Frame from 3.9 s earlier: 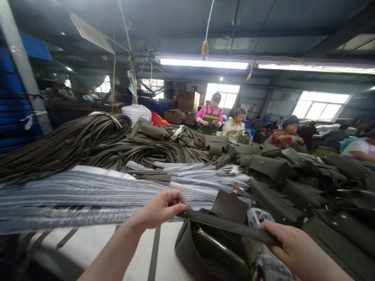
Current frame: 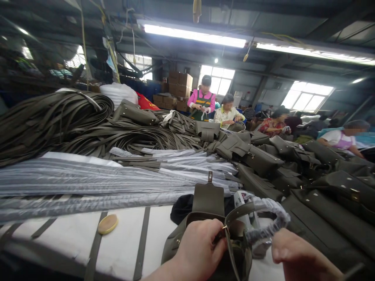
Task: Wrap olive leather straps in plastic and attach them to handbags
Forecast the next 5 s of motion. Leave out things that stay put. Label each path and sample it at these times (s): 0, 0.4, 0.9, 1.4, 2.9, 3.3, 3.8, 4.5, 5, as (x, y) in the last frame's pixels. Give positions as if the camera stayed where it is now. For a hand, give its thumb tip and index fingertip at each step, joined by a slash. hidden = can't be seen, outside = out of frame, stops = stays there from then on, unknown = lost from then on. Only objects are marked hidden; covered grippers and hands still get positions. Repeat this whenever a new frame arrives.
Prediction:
olive leather strap: (241, 212) (244, 215) (239, 215) (258, 238) (241, 222) (253, 234) (227, 223) (224, 227) (219, 227)
clear plastic strap sleeve: (272, 219) (274, 218) (269, 218) (260, 210) (267, 216) (261, 212) (242, 208) (246, 207) (249, 206)
left hand: (222, 241)/(221, 244) (225, 245)/(225, 246) (221, 238)/(226, 245) (226, 246)/(229, 254) (221, 243)/(227, 235) (217, 248)/(217, 246) (213, 239)/(220, 229) (217, 244)/(218, 233) (215, 242)/(216, 228)
right hand: (325, 279)/(288, 256) (241, 255)/(232, 237) (243, 274)/(230, 250) (269, 227)/(252, 230) (235, 250)/(228, 243) (312, 228)/(281, 189) (239, 217)/(256, 232) (230, 228)/(237, 236) (221, 228)/(224, 238)

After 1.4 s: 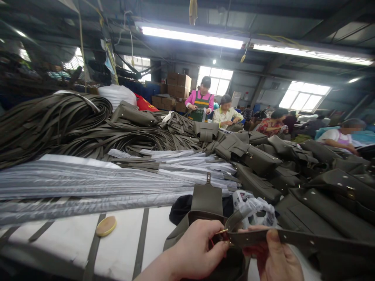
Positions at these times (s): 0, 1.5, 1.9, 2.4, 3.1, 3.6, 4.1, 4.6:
olive leather strap: (255, 237) (239, 221) (250, 232) (224, 223) (222, 226) (217, 227) (212, 224) (209, 221)
clear plastic strap sleeve: (257, 209) (264, 215) (257, 211) (240, 208) (244, 206) (246, 205) hidden hidden
left hand: (224, 245)/(227, 254) (219, 243)/(225, 234) (215, 248)/(215, 245) (211, 239)/(217, 228) (215, 244)/(216, 232) (213, 241)/(214, 228) (207, 239)/(204, 231) (203, 227)/(199, 226)
right hand: (266, 226)/(250, 229) (233, 249)/(226, 243) (305, 225)/(277, 188) (236, 216)/(253, 231) (227, 227)/(235, 235) (218, 227)/(222, 237) (216, 222)/(219, 232) (211, 220)/(216, 233)

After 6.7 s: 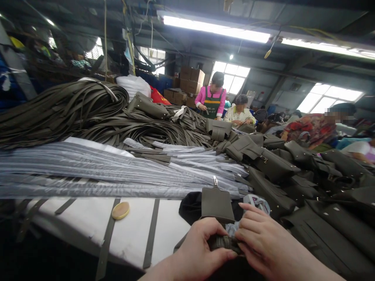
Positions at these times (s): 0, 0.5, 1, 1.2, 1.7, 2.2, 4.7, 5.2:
olive leather handbag: (220, 254) (218, 254) (222, 260) (223, 261) (222, 260) (220, 256) hidden hidden
clear plastic strap sleeve: (236, 229) (247, 223) (252, 227) (253, 229) (251, 227) (243, 215) hidden hidden
left hand: (234, 259)/(227, 246) (231, 262)/(227, 251) (230, 261)/(229, 240) (230, 262)/(225, 244) (228, 256)/(226, 244) (224, 252)/(220, 237) unknown
right hand: (241, 242)/(238, 251) (231, 252)/(230, 255) (238, 247)/(235, 250) (239, 250)/(233, 255) (237, 245)/(230, 243) (238, 241)/(233, 247) unknown

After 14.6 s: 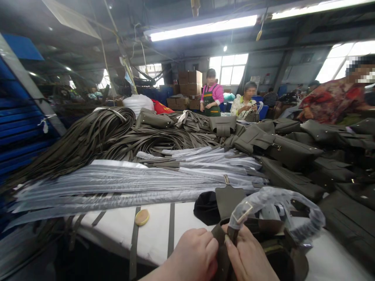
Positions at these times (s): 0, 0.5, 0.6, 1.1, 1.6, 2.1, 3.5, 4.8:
olive leather handbag: (255, 250) (252, 244) (253, 244) (253, 239) (250, 235) (249, 236) (250, 243) (231, 212)
olive leather strap: (271, 197) (259, 191) (259, 190) (265, 190) (263, 189) (259, 190) (248, 193) (217, 170)
clear plastic strap sleeve: (278, 197) (262, 192) (262, 190) (268, 190) (266, 189) (262, 190) (250, 194) (218, 170)
left hand: (213, 249)/(214, 254) (216, 224)/(223, 218) (218, 223)/(225, 218) (224, 229)/(229, 214) (223, 226)/(229, 218) (218, 228)/(221, 214) (216, 240)/(218, 218) (208, 227)/(200, 216)
right hand: (229, 237)/(219, 231) (227, 236)/(220, 228) (231, 225)/(225, 223) (236, 222)/(229, 221) (236, 222)/(228, 219) (232, 233)/(225, 234) (226, 258)/(217, 240) (267, 232)/(270, 215)

